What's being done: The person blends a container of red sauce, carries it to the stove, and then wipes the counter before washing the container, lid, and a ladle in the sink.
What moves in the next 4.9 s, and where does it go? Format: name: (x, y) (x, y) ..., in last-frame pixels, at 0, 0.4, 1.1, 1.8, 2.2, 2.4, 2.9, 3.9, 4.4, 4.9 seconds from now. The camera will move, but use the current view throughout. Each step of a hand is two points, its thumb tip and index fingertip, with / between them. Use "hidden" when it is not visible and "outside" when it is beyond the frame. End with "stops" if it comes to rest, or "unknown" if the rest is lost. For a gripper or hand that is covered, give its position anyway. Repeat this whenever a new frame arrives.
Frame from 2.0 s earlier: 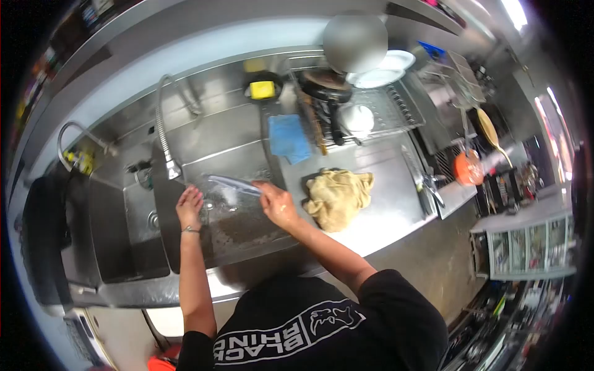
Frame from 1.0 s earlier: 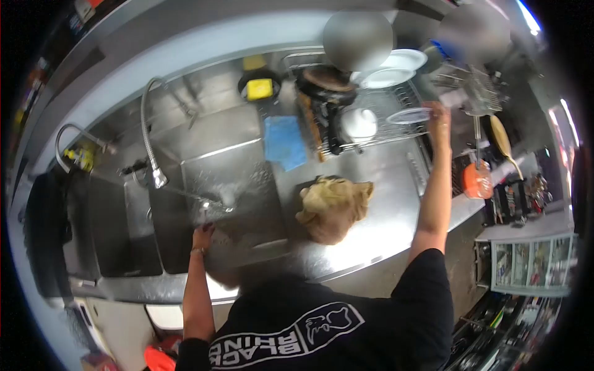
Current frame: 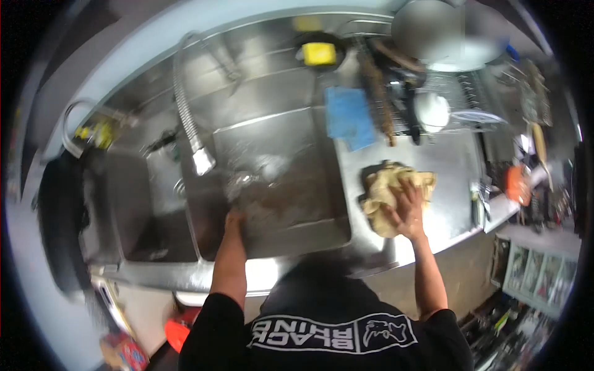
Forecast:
steel ladle: (239, 182) (247, 170) (250, 140) (246, 163) (231, 188) (238, 190) (233, 194) (247, 178) (243, 173) (225, 166)
yellow sponge: (319, 54) (319, 54) (311, 34) (274, 170) (260, 163) (250, 174) (250, 189) (270, 175) (265, 192) (269, 203)
left hand: (246, 212)/(240, 209) (261, 205)/(259, 204) (241, 190)/(247, 201) (234, 186)/(254, 183) (218, 187)/(233, 186) (228, 186)/(239, 181) (215, 186)/(228, 182) (242, 185)/(253, 190) (229, 179)/(237, 178) (206, 177)/(214, 171)
right hand: (391, 205)/(395, 187) (408, 132)/(404, 122) (311, 38)/(320, 24) (264, 155)/(256, 159) (241, 169)/(248, 164) (238, 179)/(237, 167) (237, 184)/(231, 182) (261, 152)/(260, 166) (254, 201)/(254, 189) (256, 205)/(261, 199)

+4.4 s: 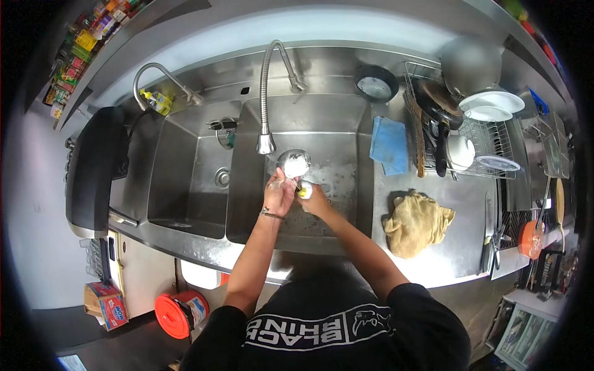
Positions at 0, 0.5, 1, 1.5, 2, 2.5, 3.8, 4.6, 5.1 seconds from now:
steel ladle: (294, 165) (280, 155) (258, 169) (290, 174) (280, 183) (287, 174) (283, 181) (284, 168) (266, 174)
yellow sponge: (304, 190) (305, 201) (338, 165) (376, 86) stops
left hand: (278, 169)/(286, 170) (260, 161)/(268, 158) (239, 170)/(252, 167) (277, 171)/(279, 173) (263, 175)/(272, 170) (272, 157)/(280, 167) (285, 172)/(285, 168) (281, 162)/(278, 160) (263, 181)/(259, 165)
right hand: (293, 195)/(295, 185) (293, 200)/(299, 197) (328, 157)/(335, 158) (336, 105)/(337, 100) (253, 155)/(263, 161) (289, 162)/(287, 167) (264, 160)/(270, 166) (282, 166)/(281, 170) (275, 158)/(276, 159)

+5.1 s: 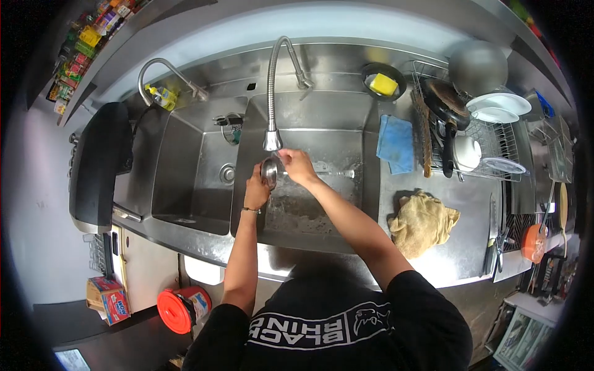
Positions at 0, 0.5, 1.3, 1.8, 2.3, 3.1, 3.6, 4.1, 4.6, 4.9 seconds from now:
steel ladle: (272, 171) (265, 174) (255, 158) (241, 166) (250, 148) (289, 166) (240, 141) (229, 143) (273, 178) (350, 117)
left hand: (268, 178)/(265, 162) (262, 176)/(257, 164) (243, 169)/(246, 150) (233, 172)/(232, 158) (256, 166)/(250, 158) (281, 164)/(278, 164) (227, 143)/(230, 131) (215, 150)/(215, 134) (252, 170)/(264, 169) (285, 167)/(292, 168)
right hand: (281, 155)/(282, 156) (265, 160)/(270, 154) (271, 167)/(272, 178) (296, 183)/(297, 192) (285, 170)/(289, 179) (316, 199)/(318, 207) (277, 157)/(282, 169) (269, 159)/(272, 168) (312, 208)/(318, 212) (381, 181)/(377, 187)

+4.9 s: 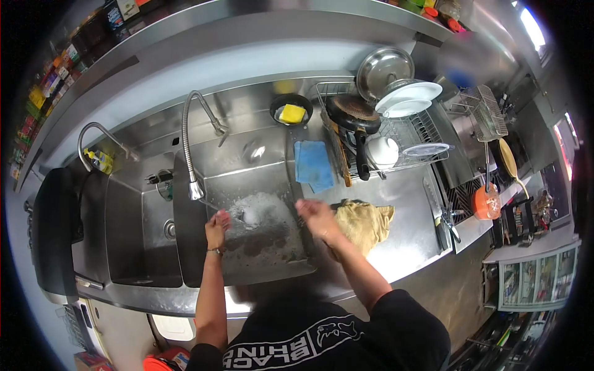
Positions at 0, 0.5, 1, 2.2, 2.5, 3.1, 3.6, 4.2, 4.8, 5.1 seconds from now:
steel ladle: (257, 153) (352, 91) (365, 95) (340, 105) stops
left hand: (216, 211)/(223, 211) (225, 221)/(225, 221) (208, 234)/(206, 231) (180, 237)/(177, 235) stops
right hand: (299, 202)/(300, 209) (376, 127)/(379, 128) (380, 129)/(386, 132) (188, 229)/(196, 233) (193, 198)/(196, 206) (202, 183)/(197, 197) (230, 217)/(234, 220) (267, 184)/(271, 178) (270, 226)/(277, 220) (209, 192)/(207, 200)

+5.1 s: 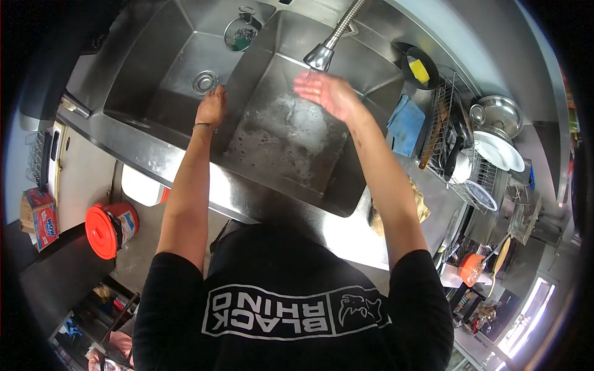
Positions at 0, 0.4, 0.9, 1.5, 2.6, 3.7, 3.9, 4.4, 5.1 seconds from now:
right hand: (318, 72)/(304, 77) (293, 107)/(291, 111) (346, 103)/(350, 106) (313, 93)/(308, 101) (364, 80)/(361, 80) (288, 76)/(284, 79) (269, 70)/(270, 79) (281, 79)/(279, 90) (298, 116)/(301, 115)

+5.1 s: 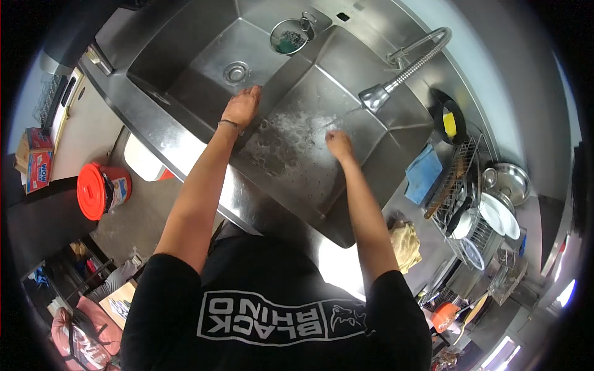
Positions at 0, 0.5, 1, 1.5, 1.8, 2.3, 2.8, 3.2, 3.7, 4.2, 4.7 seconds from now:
round metal drain strainer: (315, 134) (315, 134) (337, 143) (344, 146) stops
right hand: (324, 137)/(326, 137) (315, 160)/(317, 140) (330, 160)/(332, 154) (314, 125)/(317, 123) (335, 100)/(330, 106) (342, 100)/(332, 106) (349, 105)/(341, 113) (341, 113)/(337, 120) (344, 102)/(334, 111) (337, 91)/(324, 100) (337, 119)/(337, 125)

